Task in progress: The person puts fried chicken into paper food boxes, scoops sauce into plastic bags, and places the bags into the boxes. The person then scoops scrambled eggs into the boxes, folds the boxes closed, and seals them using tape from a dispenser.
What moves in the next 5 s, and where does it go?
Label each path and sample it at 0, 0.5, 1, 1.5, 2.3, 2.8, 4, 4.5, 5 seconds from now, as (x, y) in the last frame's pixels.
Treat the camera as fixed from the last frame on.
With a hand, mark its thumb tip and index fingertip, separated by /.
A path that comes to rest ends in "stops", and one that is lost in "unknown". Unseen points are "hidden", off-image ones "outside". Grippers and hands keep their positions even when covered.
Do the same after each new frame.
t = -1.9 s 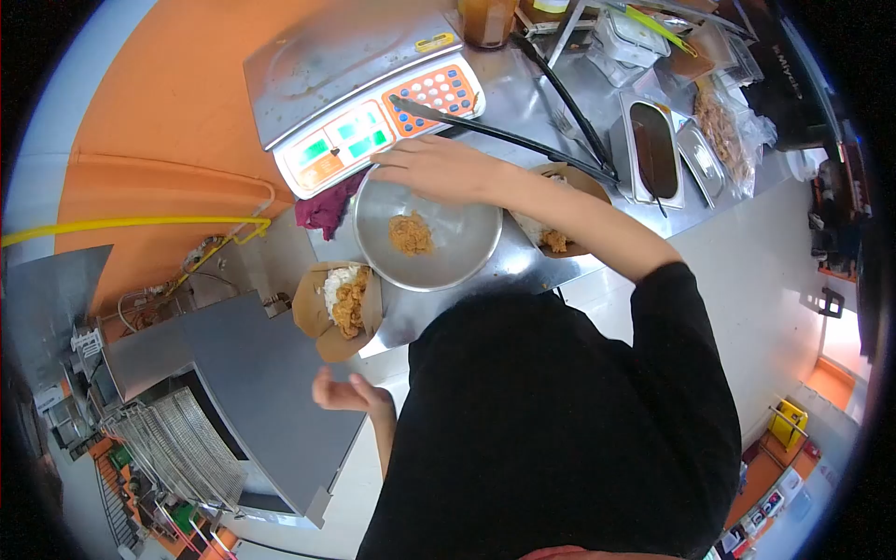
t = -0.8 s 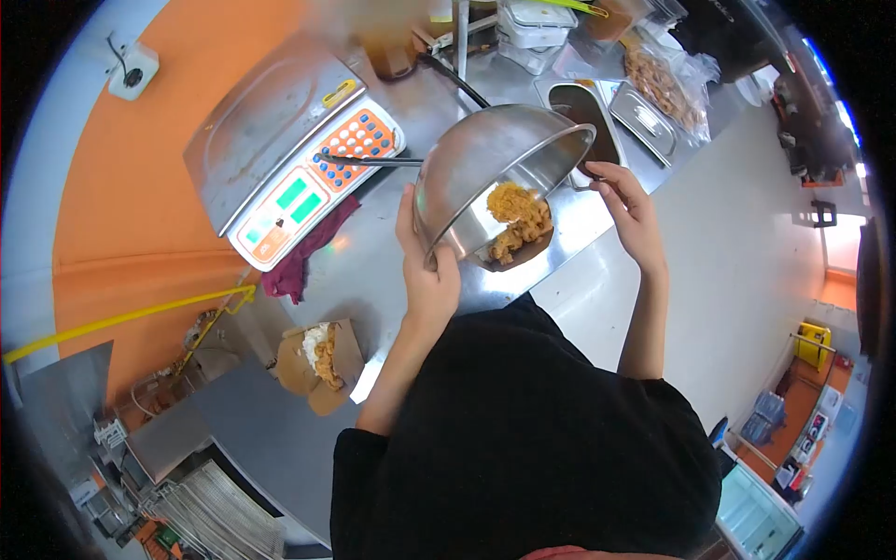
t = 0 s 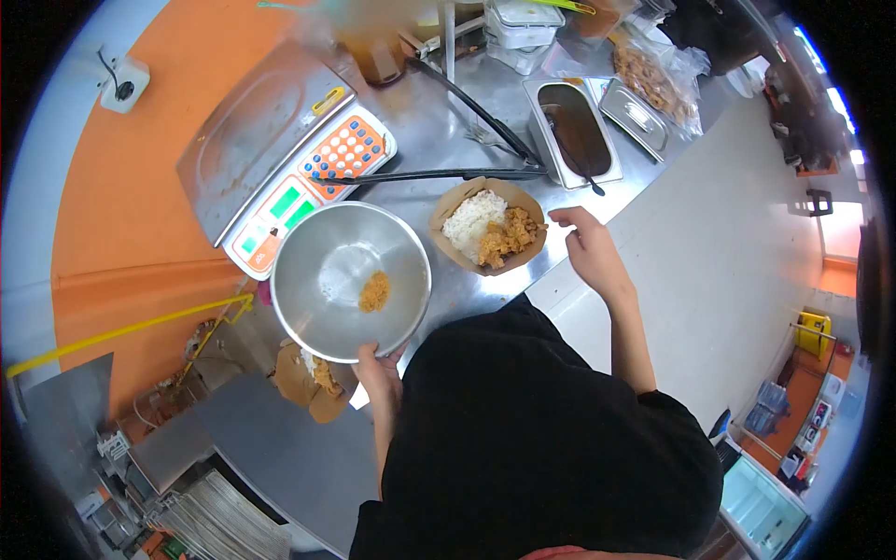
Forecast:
steel mixing bowl: (350, 281) (348, 253) (348, 253) (348, 253) (348, 253) (348, 253) hidden hidden hidden
paper box of chicken and rice: (314, 378) (314, 378) (315, 368) (302, 382) (357, 352) (400, 311) (784, 170) (791, 124) (783, 101)
paper box of chicken and rice: (487, 227) (487, 227) (487, 227) (489, 232) (468, 236) (524, 251) (805, 237) (816, 190) (829, 143)
left hand: (374, 339)/(359, 323) (392, 346)/(392, 335) (368, 371)/(345, 363) (339, 390)/(303, 408) (356, 377)/(364, 351) (389, 345)/(385, 323) (778, 182)/(771, 159) (789, 136)/(783, 122) (783, 118)/(778, 107)
right hand: (573, 241)/(551, 216) (563, 250)/(546, 232) (567, 258)/(562, 236) (542, 256)/(540, 239) (489, 266)/(480, 184) (527, 303)/(531, 252) (785, 243)/(789, 242) (811, 194)/(809, 194) (832, 161)/(832, 157)

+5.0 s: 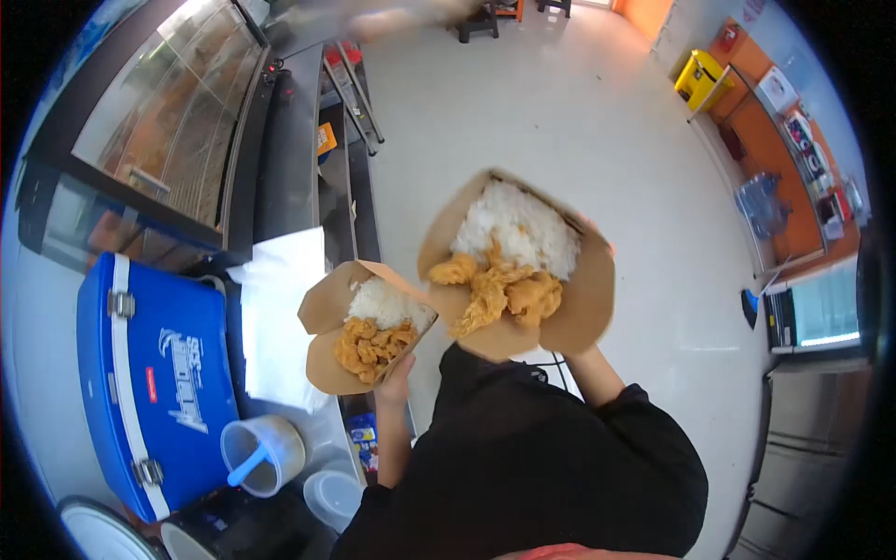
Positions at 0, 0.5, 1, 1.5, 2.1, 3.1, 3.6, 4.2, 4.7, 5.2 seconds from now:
paper box of chicken and rice: (367, 328) (336, 93) (355, 22) (323, 21) (310, 24) stops
paper box of chicken and rice: (515, 266) (427, 67) (424, 1) outside (319, 14) (318, 17) (313, 15) (312, 21) (305, 10) (309, 18)
left hand: (410, 363)/(385, 334) (365, 115)/(349, 114) (371, 33)/(354, 34) (335, 29)/(310, 34) (323, 34)/(304, 41) (328, 26)/(314, 36) (329, 8)/(321, 23) (326, 17)/(305, 29) (318, 17)/(298, 25) (322, 22)/(301, 28)
right hand: (581, 272)/(565, 229) (429, 75)/(437, 62) (423, 17)/(432, 11) (364, 4)/outside (329, 20)/(321, 9) (313, 11)/(307, 19) (311, 6)/(306, 13) (307, 16)/(308, 25) outside/(292, 8) (311, 7)/(302, 16)

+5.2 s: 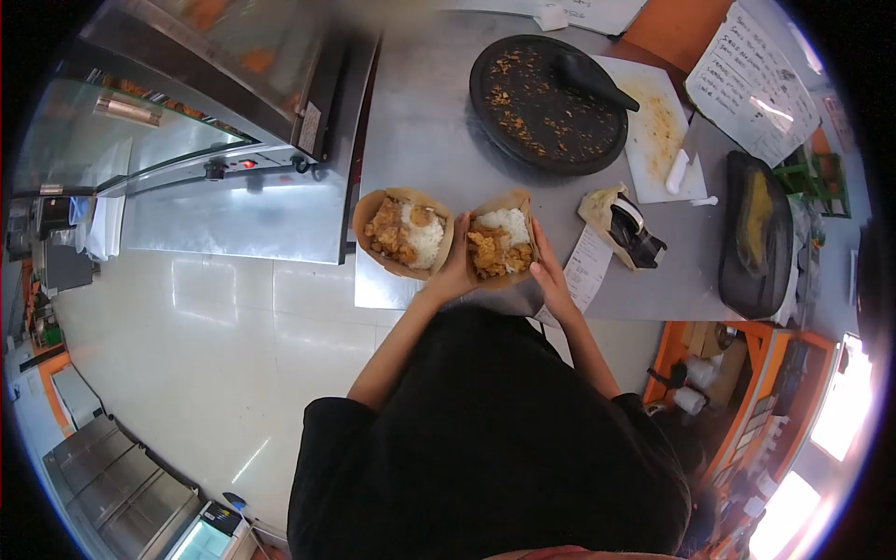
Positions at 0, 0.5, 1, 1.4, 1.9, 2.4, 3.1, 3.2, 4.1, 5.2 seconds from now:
paper box of chicken and rice: (403, 232) (403, 232) (403, 232) (403, 232) (403, 232) (406, 233) (409, 225) (403, 228) (427, 245) (427, 245)
left hand: (498, 269)/(466, 214) (467, 291)/(463, 241) (375, 342)/(379, 316) (381, 345)/(393, 323) (439, 310)/(448, 291) (415, 277)/(382, 253) (424, 265)/(388, 242) (420, 265)/(381, 246) (425, 303)/(379, 269) (452, 338)/(448, 315)
right hand: (531, 264)/(536, 222) (560, 226)/(561, 211) (538, 264)/(540, 260) (522, 272)/(534, 265) (549, 291)/(550, 291) (610, 271)/(601, 259) (597, 277)/(589, 262) (593, 279)/(583, 266) (620, 308)/(616, 298) (599, 355)/(596, 347)

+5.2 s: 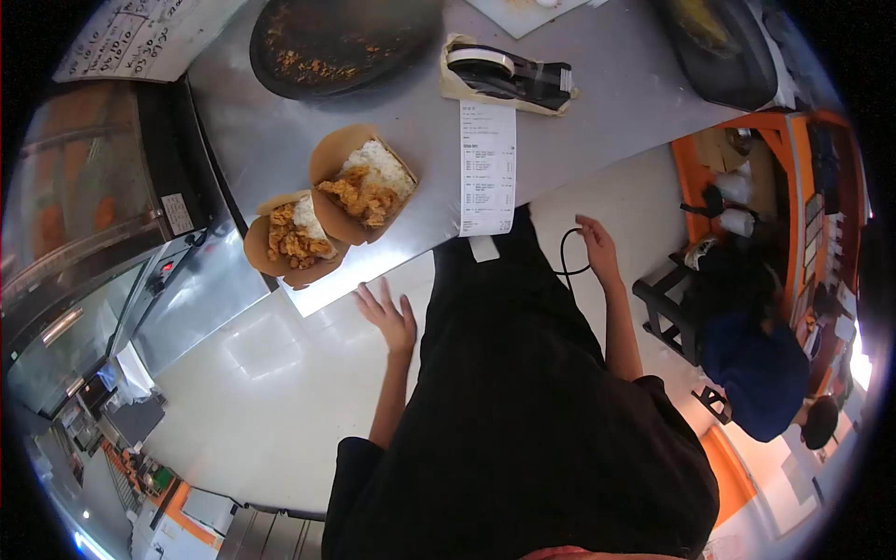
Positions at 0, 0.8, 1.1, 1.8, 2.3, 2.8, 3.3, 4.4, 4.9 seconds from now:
left hand: (402, 296)/(380, 279) (507, 245)/(510, 242) (512, 274)/(511, 270) (518, 261)/(515, 258) (514, 287)/(515, 286) (479, 392)/(487, 390) (325, 478)/(325, 479) (224, 450)/(229, 446) (196, 425)/(202, 424)
right hand: (584, 229)/(578, 220) (734, 153)/(720, 146) (732, 119)/(717, 111) (707, 125)/(709, 124) (704, 104)/(705, 103) (544, 186)/(544, 186) (284, 308)/(285, 306) (168, 409)/(170, 405) (125, 425)/(127, 423)

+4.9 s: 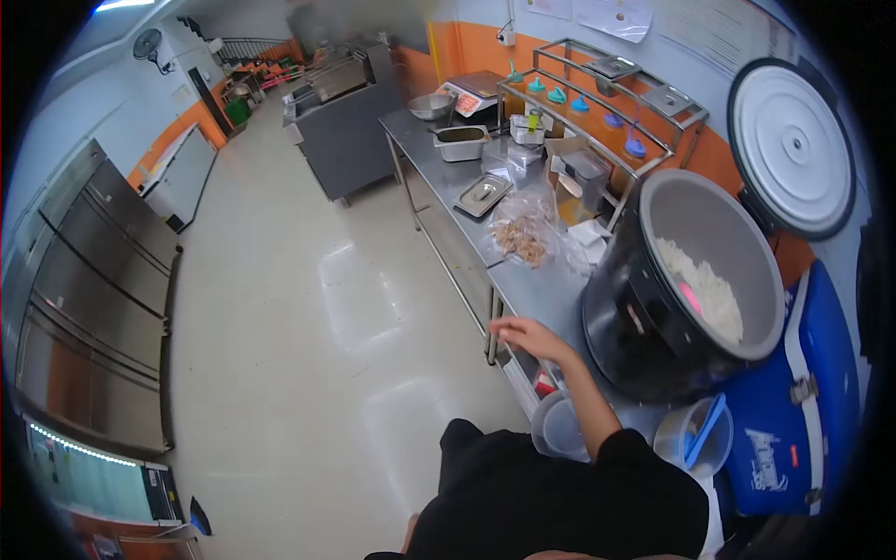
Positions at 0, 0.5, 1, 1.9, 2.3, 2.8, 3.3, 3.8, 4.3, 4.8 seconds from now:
round clear plastic container: (561, 426) (538, 303) (534, 290) (527, 262) stops
small clear plastic bag: hidden hidden (515, 161) (447, 109) (434, 111) (417, 112) (414, 110) (411, 108) (405, 108) (400, 101)
left hand: (430, 493)/(427, 496) (398, 278)/(404, 284) (390, 247)/(394, 248) (438, 104)/(445, 102) (432, 105)/(437, 106) (413, 109)/(417, 110) (410, 115)/(408, 118) (408, 109)/(409, 105) (402, 110)/(408, 104) (405, 103)/(408, 106)
right hand: (502, 333)/(493, 326) (548, 310)/(553, 292) (517, 161)/(522, 159) (441, 114)/(444, 116) (430, 116)/(432, 116) (414, 115)/(414, 116) (404, 112)/(405, 116) (410, 112)/(408, 116) (405, 108)/(404, 113) (398, 97)/(400, 97)

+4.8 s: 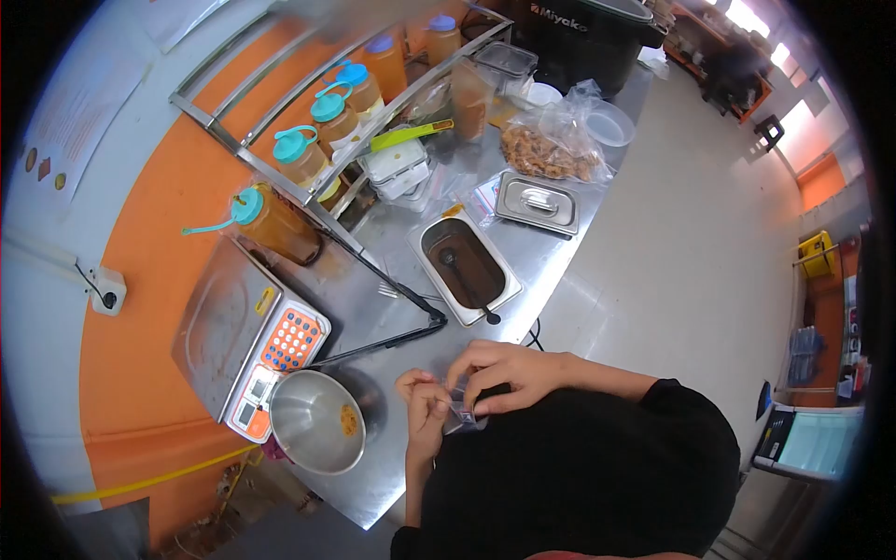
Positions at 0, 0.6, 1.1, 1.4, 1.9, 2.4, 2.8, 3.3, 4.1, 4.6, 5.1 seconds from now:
small clear plastic bag: (462, 409) (453, 394) (449, 360) (435, 361) (437, 332) (431, 294) (440, 277) (433, 271) (426, 269) (431, 274) (434, 270)
black sauce ladle: (473, 291) (473, 291) (470, 285) (477, 285) (505, 259) (522, 246) (518, 237) (511, 252) (520, 239) (518, 255) (511, 270)
left hand: (449, 402)/(447, 393) (464, 387)/(453, 367) (471, 353)/(446, 332) (459, 351)/(434, 339) (462, 321)/(437, 314) (452, 283)/(425, 276) (460, 275)/(428, 256) (456, 263)/(418, 247) (457, 263)/(421, 247) (454, 271)/(425, 254) (456, 265)/(427, 246)
right hand: (476, 407)/(474, 401) (482, 348)/(461, 335) (476, 292)/(469, 285) (510, 304)/(484, 300) (534, 229)/(520, 242) (581, 223)/(565, 229) (588, 206)/(570, 215) (590, 247)/(560, 250) (600, 241)/(571, 244) (567, 238)/(548, 244) (568, 280)/(544, 277)

